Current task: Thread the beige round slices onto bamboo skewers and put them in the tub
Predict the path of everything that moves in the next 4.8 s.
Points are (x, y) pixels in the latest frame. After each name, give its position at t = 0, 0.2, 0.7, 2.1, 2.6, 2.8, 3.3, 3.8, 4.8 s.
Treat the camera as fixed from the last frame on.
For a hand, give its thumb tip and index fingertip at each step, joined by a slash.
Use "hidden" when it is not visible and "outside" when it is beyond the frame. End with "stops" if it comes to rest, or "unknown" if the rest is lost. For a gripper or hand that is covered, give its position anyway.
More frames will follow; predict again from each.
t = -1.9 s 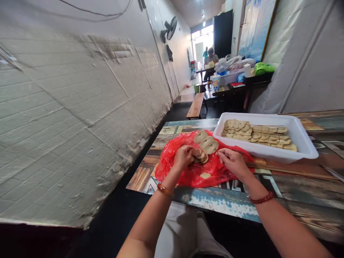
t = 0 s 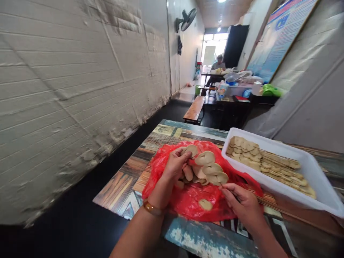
bamboo skewer with beige slices: (212, 170) (208, 173) (206, 176) (205, 175) stops
left hand: (192, 152)/(191, 154) (187, 151)/(187, 151) (185, 152)/(186, 149) (188, 153)/(187, 151) (185, 150)/(185, 151) (185, 151)/(184, 152) (186, 152)/(185, 154) (187, 153)/(186, 153) unknown
right hand: (221, 190)/(218, 192) (220, 194)/(217, 195) (217, 196)/(214, 196) (217, 195)/(214, 193) (218, 195)/(216, 193) (217, 195)/(215, 193) (216, 196)/(215, 192) (213, 195)/(211, 193) (212, 193)/(210, 194)

